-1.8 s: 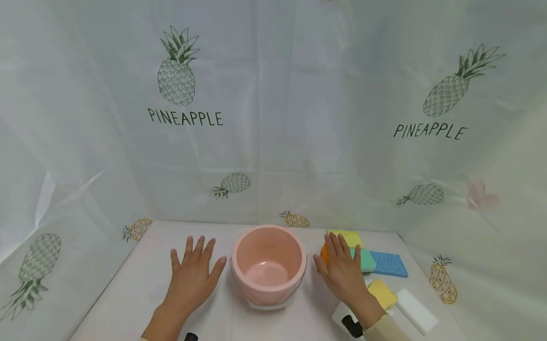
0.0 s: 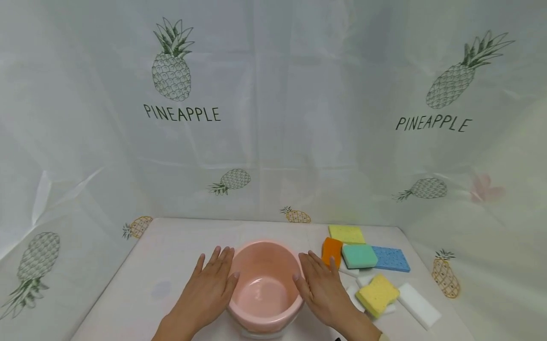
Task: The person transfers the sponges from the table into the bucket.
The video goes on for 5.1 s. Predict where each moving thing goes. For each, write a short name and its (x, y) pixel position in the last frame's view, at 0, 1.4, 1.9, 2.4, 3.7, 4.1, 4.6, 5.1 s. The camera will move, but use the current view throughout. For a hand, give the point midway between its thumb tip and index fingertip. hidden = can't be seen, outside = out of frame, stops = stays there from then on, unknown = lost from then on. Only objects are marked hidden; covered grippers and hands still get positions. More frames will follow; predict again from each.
flat blue sponge: (390, 259) (390, 259) (390, 259) (383, 257) (382, 249) (383, 246) (382, 241) (383, 238)
right hand: (298, 269) (401, 256) (396, 260) (395, 262) (398, 255) (398, 254) (397, 252) (399, 249)

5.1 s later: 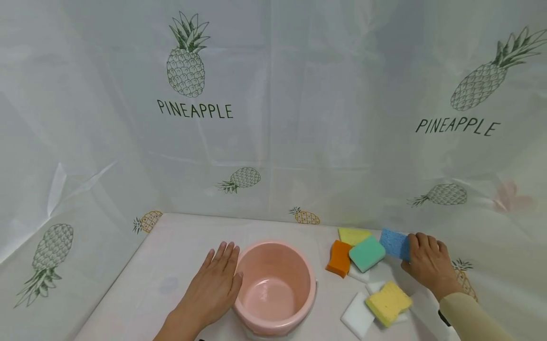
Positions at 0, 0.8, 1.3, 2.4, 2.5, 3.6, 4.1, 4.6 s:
flat blue sponge: (399, 245) (396, 239) (389, 244) (353, 241) (348, 240) (290, 252) (275, 272) (270, 280)
right hand: (414, 257) (407, 247) (404, 250) (365, 245) (359, 244) (300, 256) (282, 276) (273, 286)

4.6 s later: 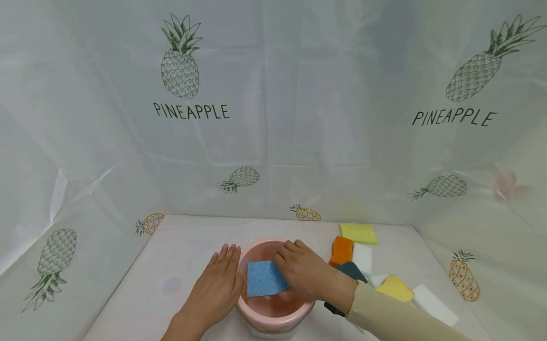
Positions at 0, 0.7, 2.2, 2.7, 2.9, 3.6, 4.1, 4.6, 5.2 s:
flat blue sponge: (270, 278) (269, 282) (273, 298) stops
right hand: (274, 284) (275, 289) (310, 238) (355, 231) (368, 230) (374, 232) (370, 237) (367, 240) (370, 238)

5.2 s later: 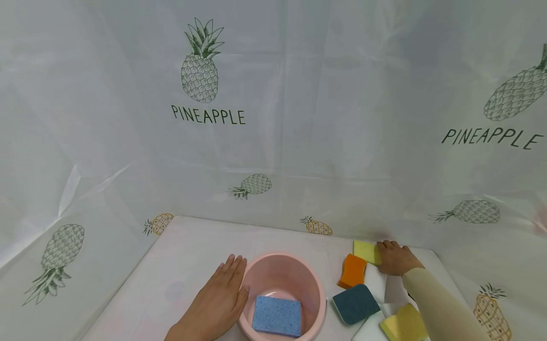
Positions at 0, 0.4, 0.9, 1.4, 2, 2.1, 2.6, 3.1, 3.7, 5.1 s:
flat yellow sponge: (370, 252) (371, 252) (372, 247) (371, 245) (366, 241) (365, 241) (353, 240) (322, 247) (289, 280) (280, 311)
right hand: (386, 258) (387, 260) (388, 256) (388, 252) (382, 249) (381, 249) (367, 248) (337, 254) (300, 286) (287, 296)

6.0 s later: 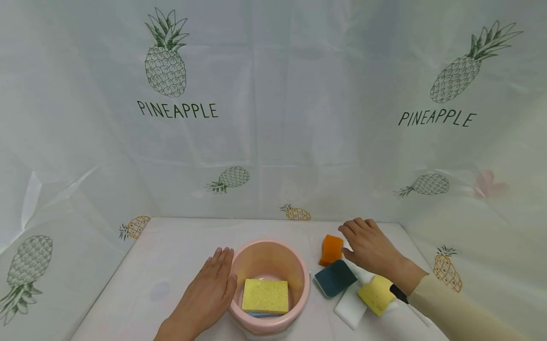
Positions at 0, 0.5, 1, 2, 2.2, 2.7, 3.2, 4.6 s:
green sponge with dark scouring side: (335, 278) (335, 278) (336, 280) (337, 254) (336, 251) (333, 244) (325, 239) (264, 267)
right hand: (345, 244) (351, 266) (345, 279) (346, 259) (346, 257) (343, 250) (334, 245) (270, 272)

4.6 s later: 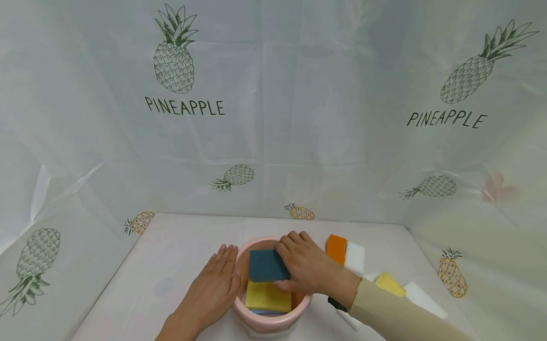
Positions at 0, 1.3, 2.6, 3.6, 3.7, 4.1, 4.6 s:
green sponge with dark scouring side: (269, 265) (267, 286) stops
thick yellow sponge: (389, 285) (389, 285) (389, 285) (389, 298) (389, 298) (385, 284) (385, 257)
right hand: (274, 271) (273, 274) (387, 262) (397, 291) (397, 291) (393, 282) (388, 256)

